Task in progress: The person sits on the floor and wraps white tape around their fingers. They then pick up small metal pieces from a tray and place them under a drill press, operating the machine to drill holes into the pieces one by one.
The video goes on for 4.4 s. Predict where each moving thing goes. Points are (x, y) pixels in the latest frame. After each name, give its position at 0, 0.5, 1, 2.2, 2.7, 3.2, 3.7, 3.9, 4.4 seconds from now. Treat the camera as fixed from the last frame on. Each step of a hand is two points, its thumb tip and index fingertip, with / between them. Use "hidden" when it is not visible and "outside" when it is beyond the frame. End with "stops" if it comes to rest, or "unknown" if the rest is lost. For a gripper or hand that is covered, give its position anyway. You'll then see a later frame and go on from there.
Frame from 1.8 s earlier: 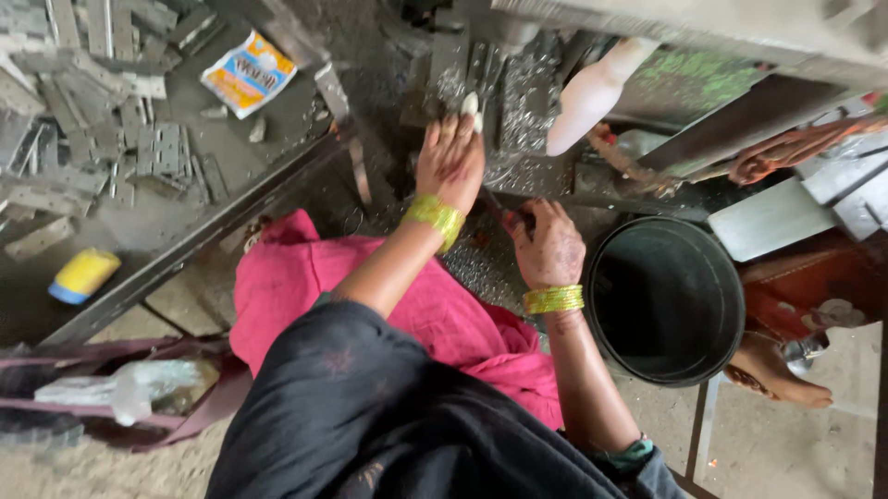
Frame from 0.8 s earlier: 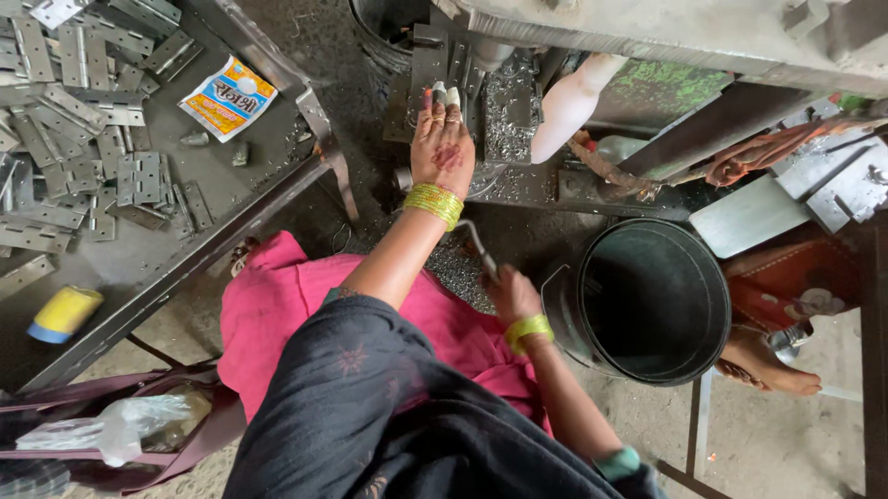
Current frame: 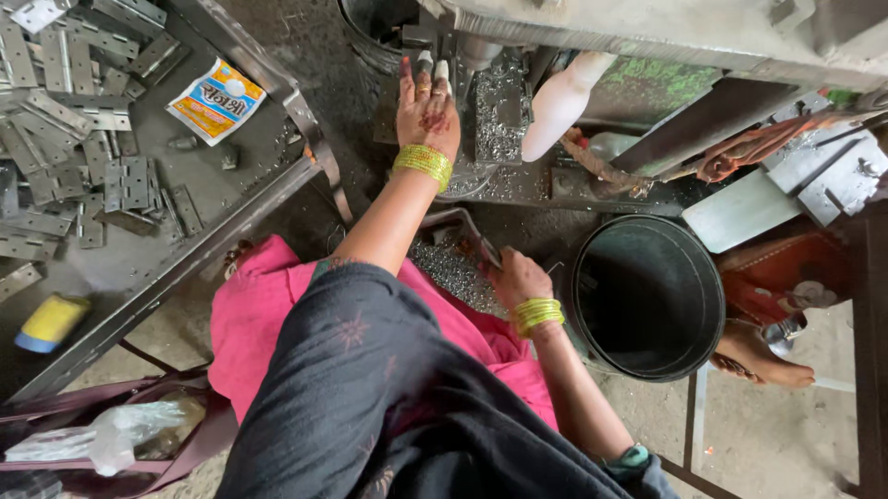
steel hinge: hidden hidden hidden (452, 88) (451, 117) (449, 101) (450, 83) hidden hidden
left hand: (445, 107)/(442, 83) (448, 99)/(447, 82) (442, 100)/(442, 74) (472, 129)/(473, 116) (444, 152)/(442, 138) (447, 132)/(441, 104) (438, 116)/(434, 86) (431, 108)/(424, 74) (445, 105)/(440, 73)
right hand: (482, 272)/(500, 270) (478, 276)/(496, 273) (476, 277)/(493, 280) (496, 223)/(501, 212) (495, 230)/(501, 220) (483, 248)/(500, 229) (476, 276)/(492, 274) (478, 274)/(494, 272) (477, 279)/(493, 279)

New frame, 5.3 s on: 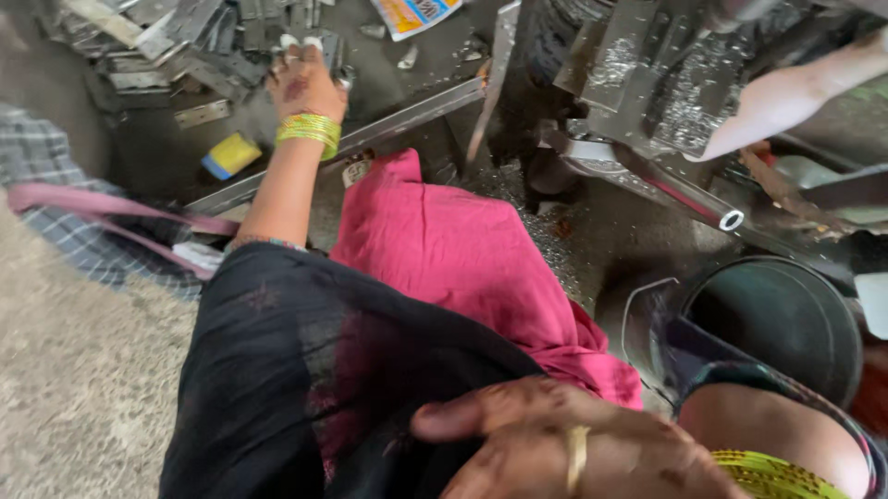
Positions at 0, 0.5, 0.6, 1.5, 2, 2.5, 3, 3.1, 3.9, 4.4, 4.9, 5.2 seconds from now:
bent metal drill press lever: (652, 173) (652, 173) (632, 156) (685, 187) (646, 204) (633, 210) (608, 220) (604, 224) (600, 223) (642, 199) (648, 213) (634, 196)
steel hinge: (319, 53) (338, 64) (323, 67) (651, 82) (659, 63) (667, 50) (666, 33) (668, 27) (664, 18) (635, 109) (667, 80) (639, 119)
left hand: (339, 83)/(307, 43) (334, 73)/(338, 67) (322, 75)/(327, 62) (625, 105)/(642, 97) (623, 69)/(640, 59) (604, 60)/(613, 57) (613, 109)/(619, 89) (612, 108)/(620, 86) (628, 72)/(633, 49) (598, 152)/(607, 115) (652, 106)/(657, 90) (601, 135)/(608, 116)
right hand: (835, 410)/(481, 338) (569, 206)/(588, 192) (628, 179)/(652, 161) (622, 230)/(646, 214) (609, 249)/(630, 238) (598, 254)/(620, 246) (586, 256)/(600, 265) (579, 256)/(593, 267) (580, 258)/(596, 268) (627, 220)/(646, 206) (626, 217)/(639, 207) (623, 223)/(635, 210)

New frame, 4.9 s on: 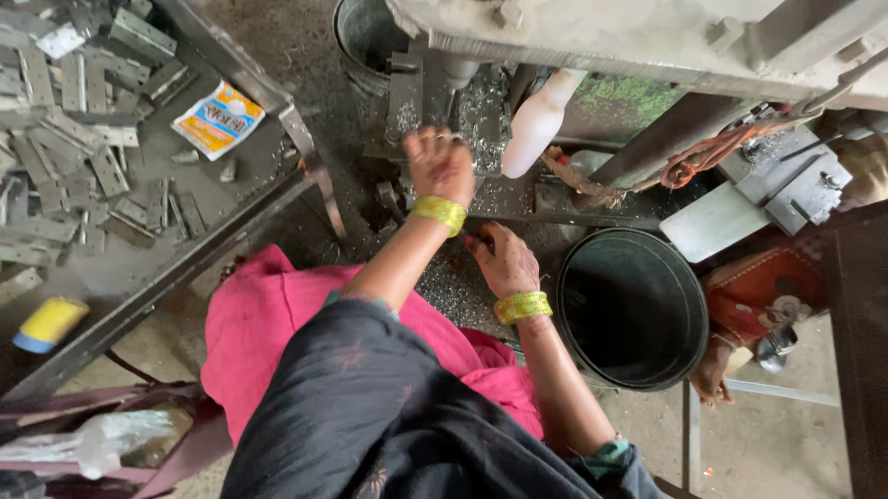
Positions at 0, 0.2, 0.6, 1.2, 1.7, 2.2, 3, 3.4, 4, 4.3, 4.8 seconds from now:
bent metal drill press lever: (472, 236) (456, 229) (459, 233) (458, 258) (457, 257) (458, 254) (462, 234) (447, 221) (492, 209) (464, 210) (465, 230)
steel hinge: (447, 130) (440, 166) (439, 140) (438, 111) hidden hidden hidden hidden hidden hidden hidden
steel hinge: hidden hidden hidden hidden hidden hidden (196, 192) (232, 175) (413, 203) (439, 131) (441, 112)
left hand: (456, 150)/(455, 137) (429, 184)/(429, 167) (436, 168)/(433, 151) (434, 149)/(427, 124) (428, 139)/(424, 111) (439, 132)/(431, 107) (204, 208)/(177, 186) (234, 194)/(230, 169) (390, 198)/(397, 182) (427, 158)/(428, 135) (437, 158)/(433, 152)
right hand: (474, 243)/(483, 231) (475, 248)/(481, 234) (474, 251)/(483, 233) (465, 291)/(479, 291) (463, 290)/(480, 288) (465, 290)/(481, 291) (478, 288)/(493, 293) (452, 251)/(459, 232) (431, 212)/(433, 187) (485, 215)/(492, 199) (480, 263)/(494, 249)

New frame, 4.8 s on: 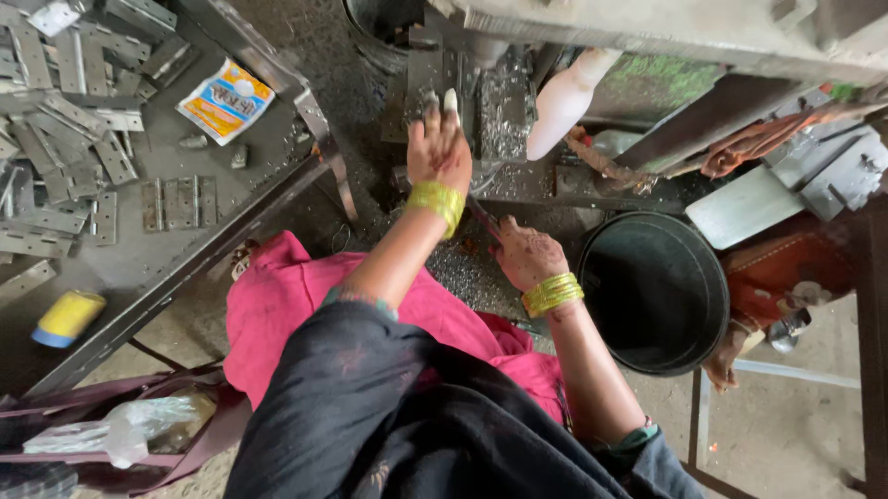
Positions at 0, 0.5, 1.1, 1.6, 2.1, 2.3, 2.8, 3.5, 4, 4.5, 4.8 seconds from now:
bent metal drill press lever: (481, 216) (478, 232) (473, 239) (472, 241) (473, 232) (471, 240) (480, 210) (476, 209) (472, 243) stops
steel hinge: (457, 90) (456, 82) (455, 75) (452, 73) (452, 113) (452, 129) (451, 170) (451, 116) hidden hidden hidden
left hand: (452, 140)/(448, 133) (451, 128)/(452, 115) (447, 131)/(449, 122) (447, 111)/(445, 98) (448, 100)/(446, 84) (448, 98)/(445, 80) (438, 177)/(443, 157) (448, 149)/(443, 126) (445, 125)/(441, 92) stops
right hand: (497, 249)/(511, 235) (488, 272)/(503, 274) (476, 274)/(495, 279) (478, 275)/(497, 278) (483, 273)/(499, 278) (475, 275)/(492, 280) (499, 215)/(506, 203) (491, 224)/(501, 209) (474, 278)/(492, 278) stops

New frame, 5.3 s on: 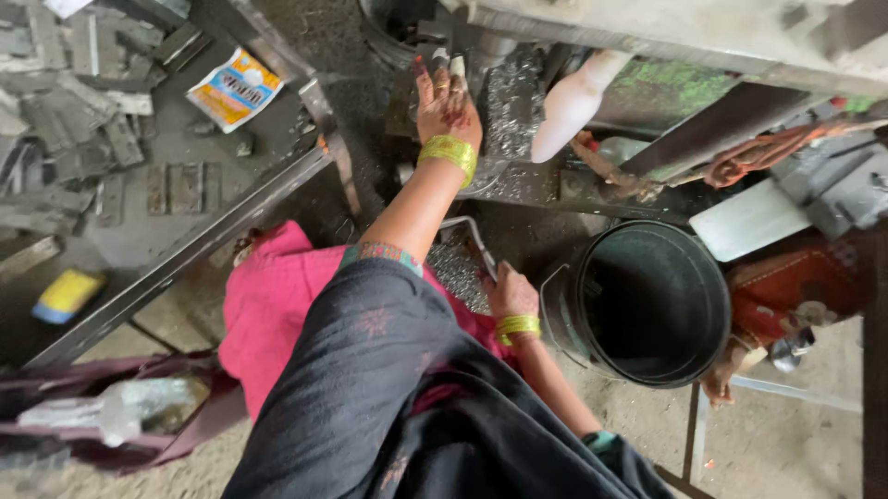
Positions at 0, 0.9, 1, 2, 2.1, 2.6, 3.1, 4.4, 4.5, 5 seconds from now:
bent metal drill press lever: (476, 237) (483, 234) (483, 225) (479, 210) (479, 210) (483, 232) stops
steel hinge: (186, 187) (186, 187) (186, 187) (226, 169) (217, 156) (448, 115) (471, 121) (466, 82) (461, 71) (468, 86)
left hand: (461, 108)/(455, 76) (464, 106)/(464, 91) (448, 115)/(446, 91) (231, 168)/(222, 152) (220, 163)/(211, 143) (439, 126)/(441, 102) (464, 149)/(461, 130) (452, 128)/(447, 103) (449, 125)/(443, 100) (459, 119)/(454, 92)
right hand: (479, 272)/(497, 276) (485, 273)/(500, 277) (488, 272)/(505, 277) (495, 262)/(515, 261) (493, 262)/(513, 261) (487, 269)/(506, 268) (485, 268)/(506, 267) (481, 270)/(500, 274) (486, 265)/(507, 268) (486, 270)/(502, 273)

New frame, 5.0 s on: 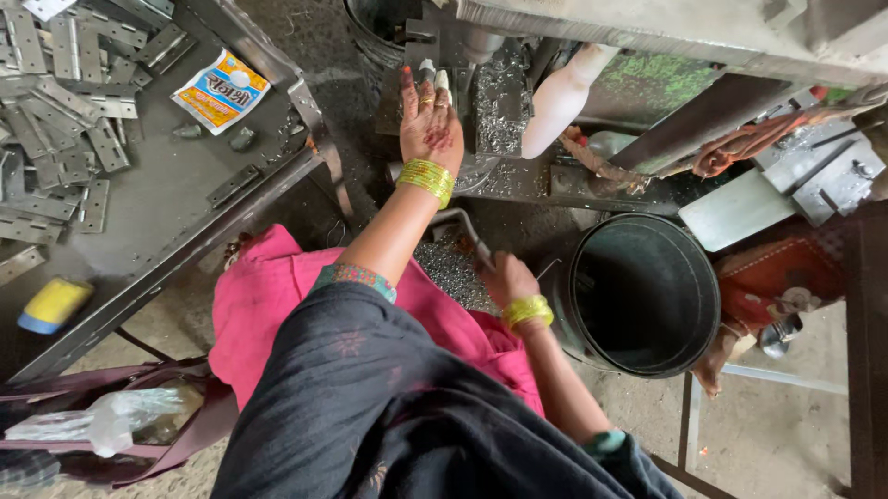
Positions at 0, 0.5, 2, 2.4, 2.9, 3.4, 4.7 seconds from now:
steel hinge: (454, 83) (452, 78) (448, 134) (455, 92) (453, 83) hidden hidden
steel hinge: (235, 186) (235, 186) (235, 186) (235, 186) (235, 186) (235, 186) (261, 155)
left hand: (446, 117)/(440, 90) (447, 129)/(452, 100) (441, 156)/(437, 141) (448, 130)/(442, 106) (443, 113)/(439, 85) (444, 114)/(445, 87) (263, 166)/(259, 149)
right hand: (477, 268)/(493, 271) (474, 270)/(492, 272) (472, 248)/(494, 236) (478, 251)/(497, 237) (477, 267)/(493, 265) stops

